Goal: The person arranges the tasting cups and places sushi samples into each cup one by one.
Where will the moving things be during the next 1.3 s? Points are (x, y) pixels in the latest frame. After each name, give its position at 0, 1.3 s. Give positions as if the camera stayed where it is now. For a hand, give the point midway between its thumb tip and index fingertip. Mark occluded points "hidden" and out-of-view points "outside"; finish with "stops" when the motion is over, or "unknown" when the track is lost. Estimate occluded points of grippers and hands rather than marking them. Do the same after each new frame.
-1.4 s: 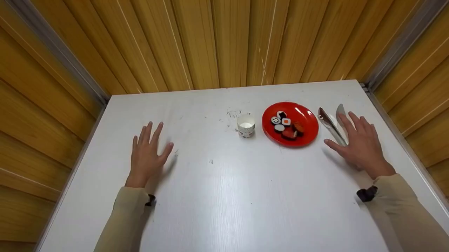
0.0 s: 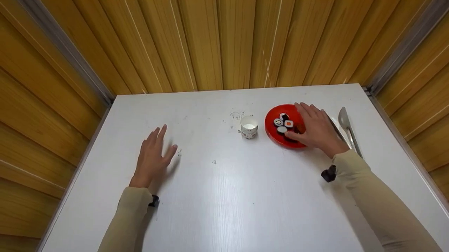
right hand: (294, 121) (259, 127)

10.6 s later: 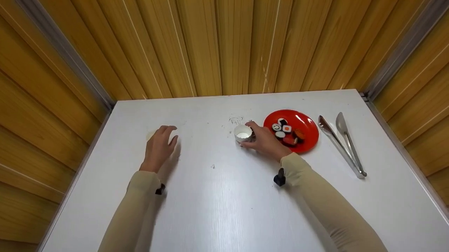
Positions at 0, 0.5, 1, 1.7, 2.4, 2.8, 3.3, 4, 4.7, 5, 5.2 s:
left hand: (180, 134) (197, 130) (211, 130) (228, 132) (238, 134) (244, 138) stops

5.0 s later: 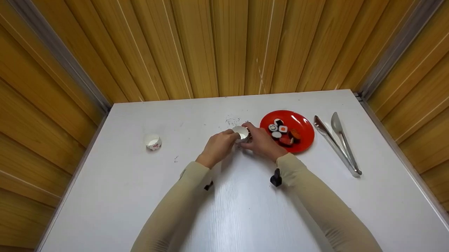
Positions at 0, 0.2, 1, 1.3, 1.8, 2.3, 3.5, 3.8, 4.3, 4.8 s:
white patterned paper cup: (241, 134) (240, 134) (239, 130) (237, 127) (230, 124) (218, 125) (195, 133) (193, 134) (191, 136) (190, 138)
left hand: (241, 142) (240, 142) (241, 138) (241, 135) (234, 131) (222, 132) (198, 141) (195, 142) (194, 144) (193, 145)

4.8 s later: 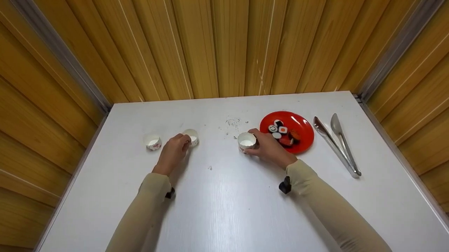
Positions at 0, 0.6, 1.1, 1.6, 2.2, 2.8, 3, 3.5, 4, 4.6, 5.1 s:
left hand: (193, 146) (193, 145) (193, 144) (193, 145) (194, 141) (197, 140) (199, 140) (209, 139) (224, 141) (238, 144) (246, 148)
right hand: (249, 146) (251, 148) (252, 150) (253, 150) (253, 151) (253, 151) stops

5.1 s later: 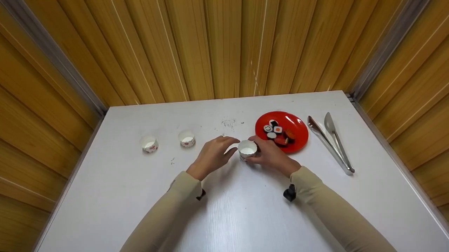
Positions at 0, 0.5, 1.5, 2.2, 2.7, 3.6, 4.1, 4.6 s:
white patterned paper cup: hidden (249, 148) (248, 148) (249, 148) (249, 148) (248, 145) (247, 139) (240, 131)
left hand: (242, 148) (249, 151) (250, 157) (250, 157) (250, 157) (250, 155) (249, 150) (242, 139)

